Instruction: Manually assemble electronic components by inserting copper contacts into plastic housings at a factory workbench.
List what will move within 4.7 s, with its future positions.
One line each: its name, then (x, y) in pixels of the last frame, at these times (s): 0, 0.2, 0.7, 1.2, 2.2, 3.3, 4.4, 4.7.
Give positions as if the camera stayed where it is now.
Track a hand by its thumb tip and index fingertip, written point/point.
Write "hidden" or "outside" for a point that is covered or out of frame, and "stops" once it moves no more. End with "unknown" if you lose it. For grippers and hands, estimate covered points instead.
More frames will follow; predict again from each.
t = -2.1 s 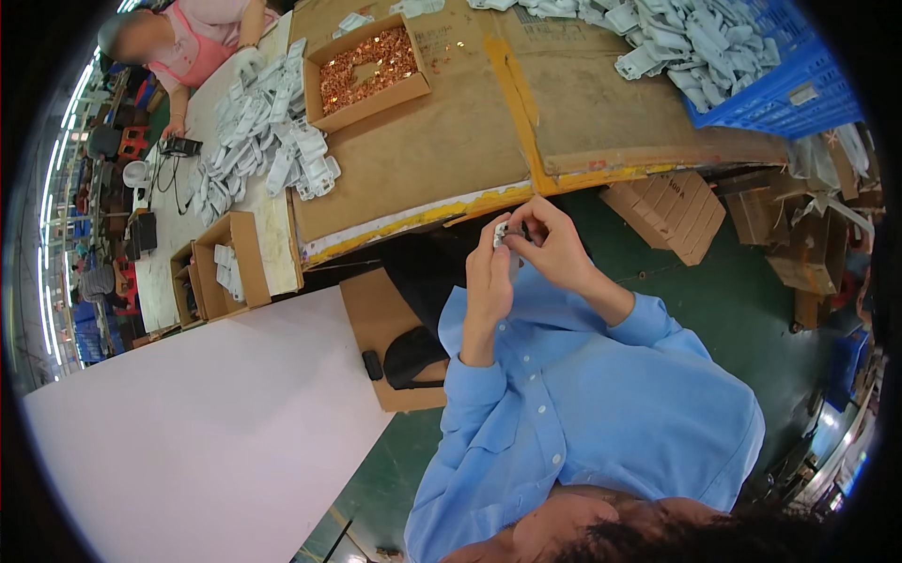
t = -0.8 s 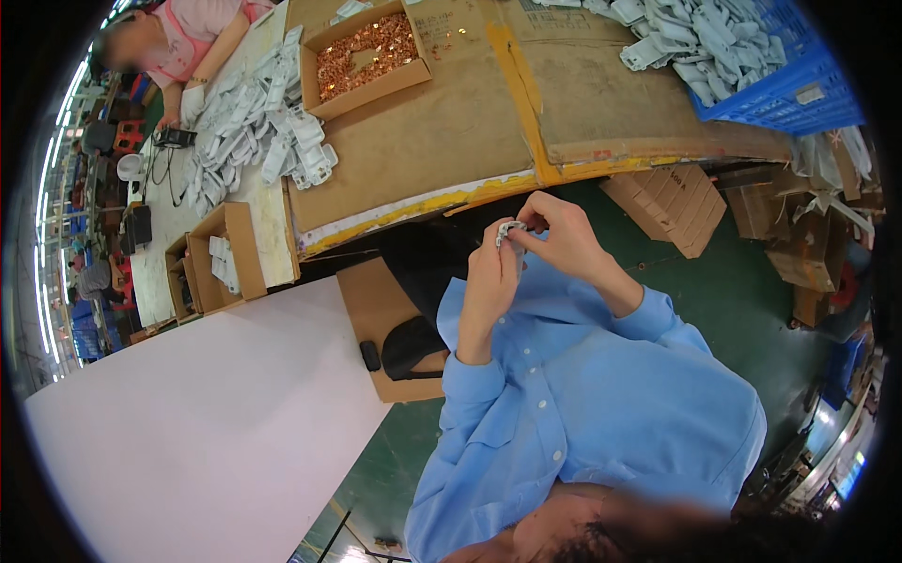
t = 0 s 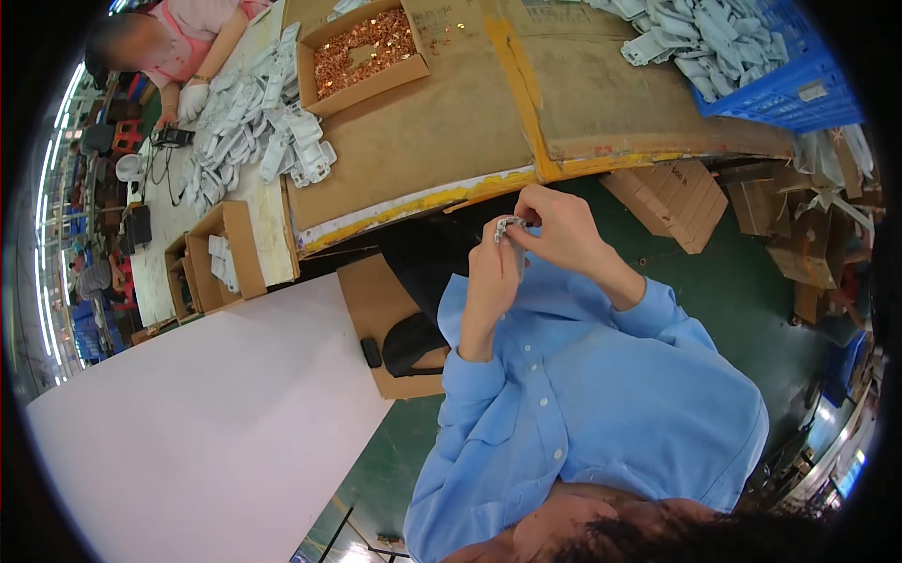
white plastic housing: (506, 229) (504, 231) (506, 231) (506, 232) (507, 230) (376, 204) hidden hidden
white plastic housing: (644, 49) (644, 49) (644, 49) (644, 49) (644, 49) (644, 49) (637, 45) (581, 61)
left hand: (507, 234)/(516, 220) (501, 236)/(512, 224) (505, 237)/(513, 221) (509, 239)/(515, 223) (511, 236)/(517, 222) (373, 195)/(361, 184) (418, 153)/(409, 143) (426, 150)/(418, 140)
right hand: (514, 226)/(528, 217) (513, 231)/(523, 220) (515, 232)/(526, 219) (516, 233)/(526, 219) (516, 230)/(525, 218) (543, 124)/(554, 137) (638, 63)/(635, 56) (625, 53)/(624, 52)

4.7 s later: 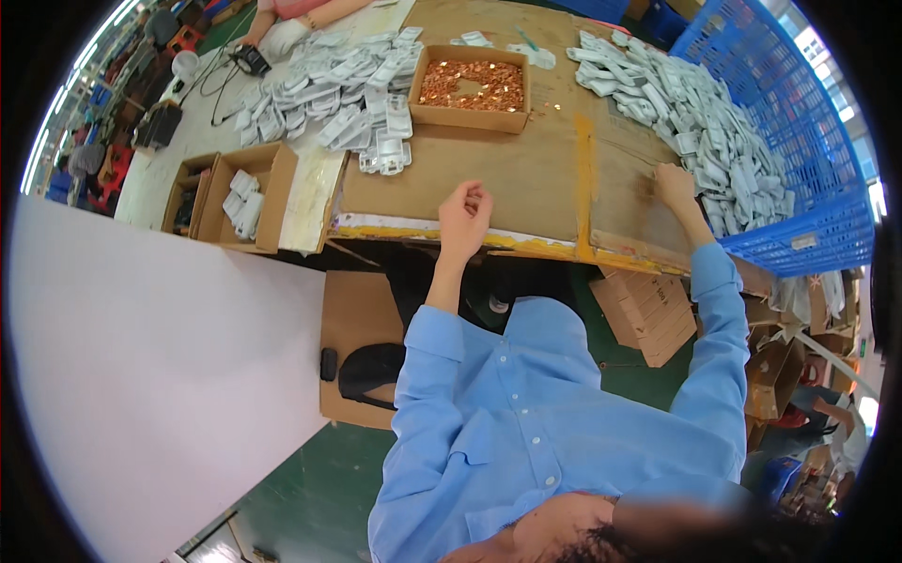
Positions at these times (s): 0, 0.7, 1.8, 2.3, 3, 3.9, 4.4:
white plastic housing: (637, 176) (465, 187) (452, 184) (454, 181) (563, 266) (569, 287) (571, 299)
left hand: (487, 196)/(482, 184) (491, 202)/(478, 181) (491, 200)/(486, 188) (478, 199)/(470, 185) (537, 277)/(544, 254) (539, 306)/(545, 281) (546, 315)/(548, 293)
right hand: (663, 181)/(662, 180) (493, 147)/(494, 143) (497, 81)/(493, 79) (536, 140)/(535, 141) (583, 259)/(578, 258) (550, 292)/(548, 288) (552, 301)/(564, 291)

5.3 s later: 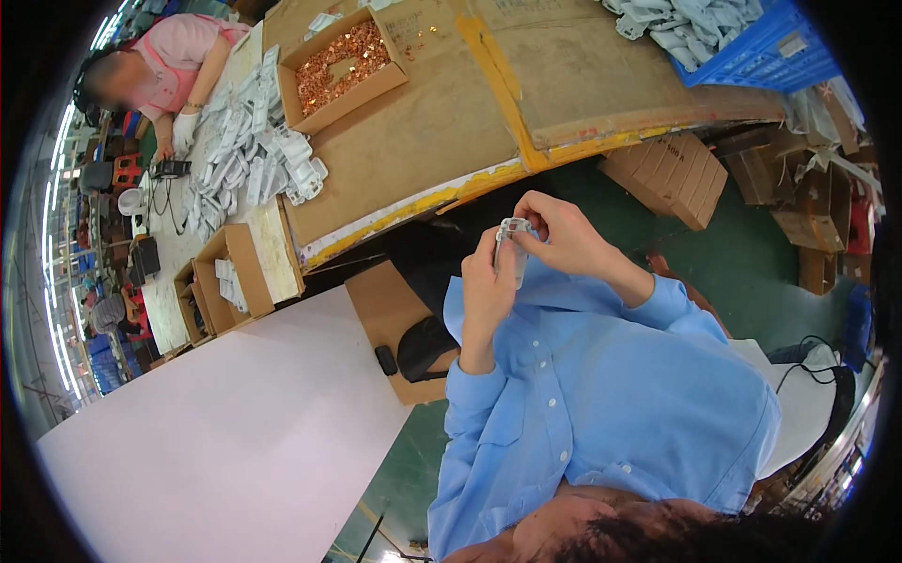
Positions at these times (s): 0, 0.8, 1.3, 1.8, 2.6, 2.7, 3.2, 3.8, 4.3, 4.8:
white plastic housing: (512, 241) (519, 240) (508, 240) (512, 239) (337, 178) (273, 162) hidden hidden hidden hidden
left hand: (508, 241)/(513, 230) (520, 244)/(521, 231) (513, 243)/(512, 233) (515, 243)/(514, 228) (329, 189)/(341, 193) (271, 178)/(282, 187) (273, 171)/(266, 172) (374, 162)/(378, 163) (380, 152)/(383, 151) (383, 152)/(385, 149)
right hand: (520, 235)/(523, 220) (525, 240)/(535, 228) (519, 240)/(528, 227) (521, 239)/(531, 224) (549, 103)/(548, 95) (549, 104)/(548, 95) (545, 104)/(544, 99) outside outside outside

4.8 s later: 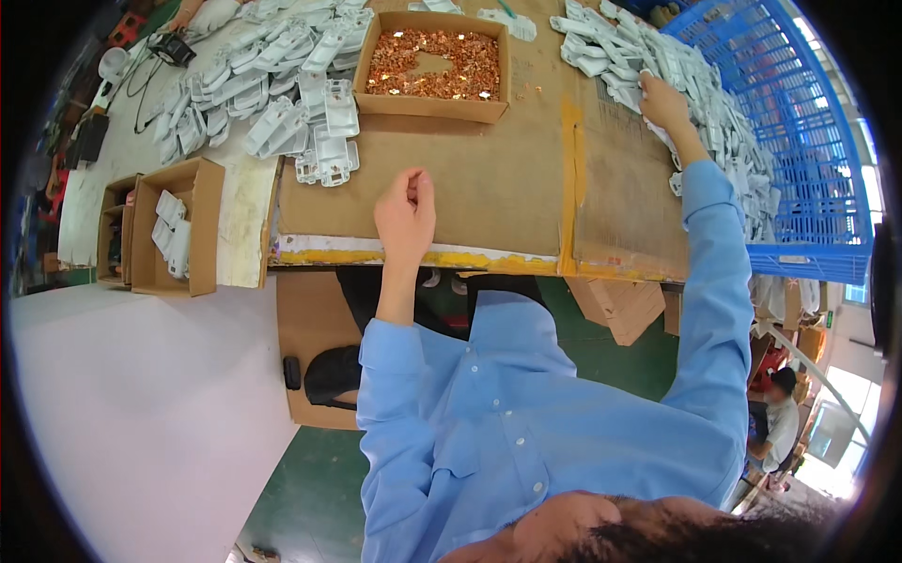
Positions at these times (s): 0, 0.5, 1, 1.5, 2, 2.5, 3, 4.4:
white plastic housing: (645, 80) (583, 105) (450, 176) (464, 172) (464, 171) (463, 175) (437, 174) (535, 297)
left hand: (426, 180)/(424, 177) (456, 195)/(433, 171) (470, 195)/(437, 172) (477, 192)/(446, 174) (476, 194)/(446, 176) (477, 194)/(443, 172) (461, 188)/(429, 175) (533, 307)/(533, 273)
right hand: (649, 101)/(646, 89) (597, 114)/(599, 98) (471, 157)/(469, 145) (462, 48)/(455, 46) (467, 49)/(462, 47) (465, 56)/(462, 53) (465, 86)/(466, 84) (542, 291)/(559, 271)

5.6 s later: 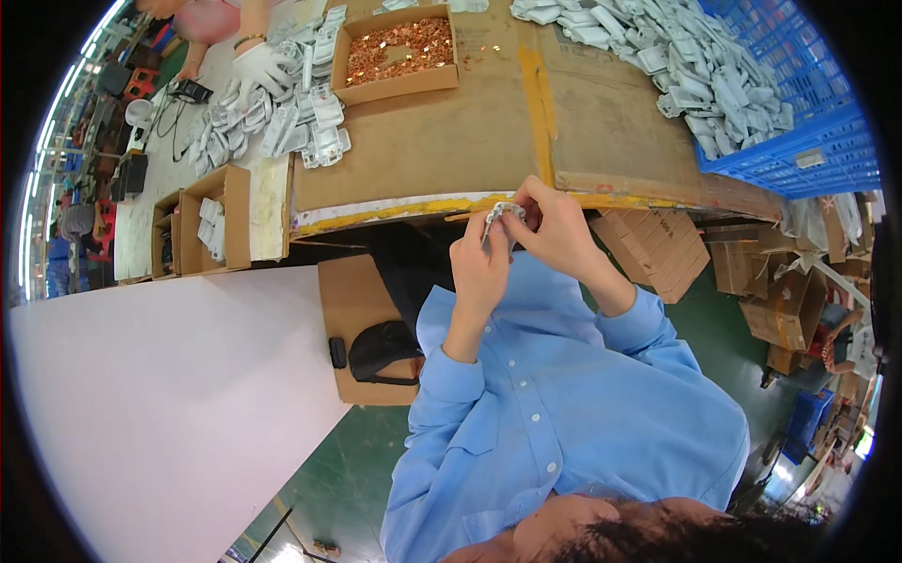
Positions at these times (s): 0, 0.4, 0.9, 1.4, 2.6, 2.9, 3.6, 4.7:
white plastic housing: (500, 221) (504, 226) (504, 226) (508, 224) (493, 227) (371, 154) hidden hidden
heap of white plastic housings: (310, 128) (310, 128) (310, 128) (310, 128) (310, 128) (310, 128) (305, 130) (295, 117)
left hand: (500, 221)/(503, 217) (506, 227)/(506, 220) (505, 228)/(505, 222) (508, 226)/(509, 218) (488, 233)/(488, 229) (372, 162)/(375, 161) (325, 128)/(291, 114) (338, 117)/(318, 95)
right hand: (510, 215)/(526, 208) (514, 221)/(525, 210) (515, 222)/(524, 208) (520, 219)/(527, 205) (508, 213)/(514, 201) (533, 168)/(538, 164) stops

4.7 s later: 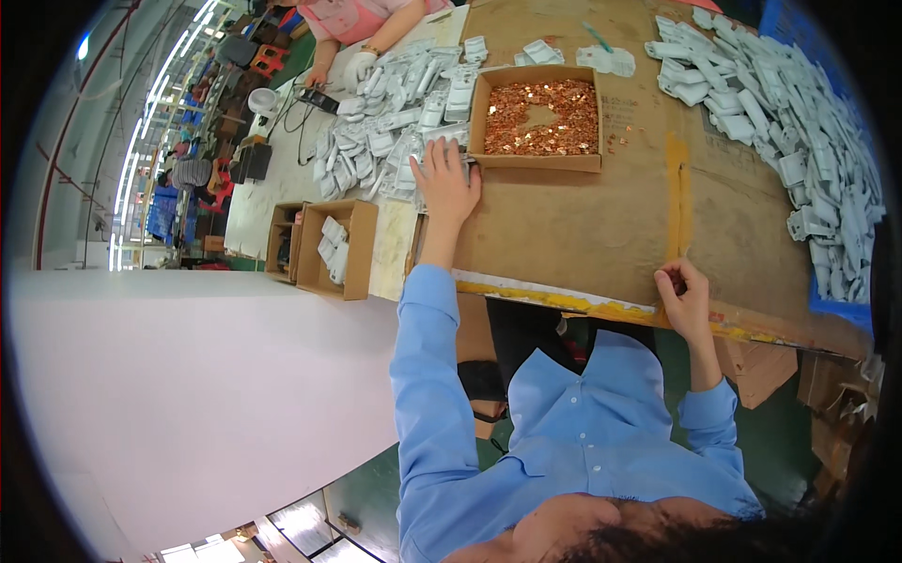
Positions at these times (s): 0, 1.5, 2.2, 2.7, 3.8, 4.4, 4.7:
white plastic housing: hidden (770, 169) (703, 170) (545, 291) (542, 302) (546, 298) (549, 298)
left hand: (474, 168)/(455, 142) (436, 173)/(406, 141) (570, 271)/(530, 230) (556, 307)/(558, 272) (545, 313)/(556, 283) (544, 309)/(561, 281) (548, 310)/(566, 280)
right hand: (660, 271)/(664, 275) (743, 180)/(750, 168) (710, 167)/(718, 166) (569, 132)/(575, 125) (568, 96)/(570, 91) stops

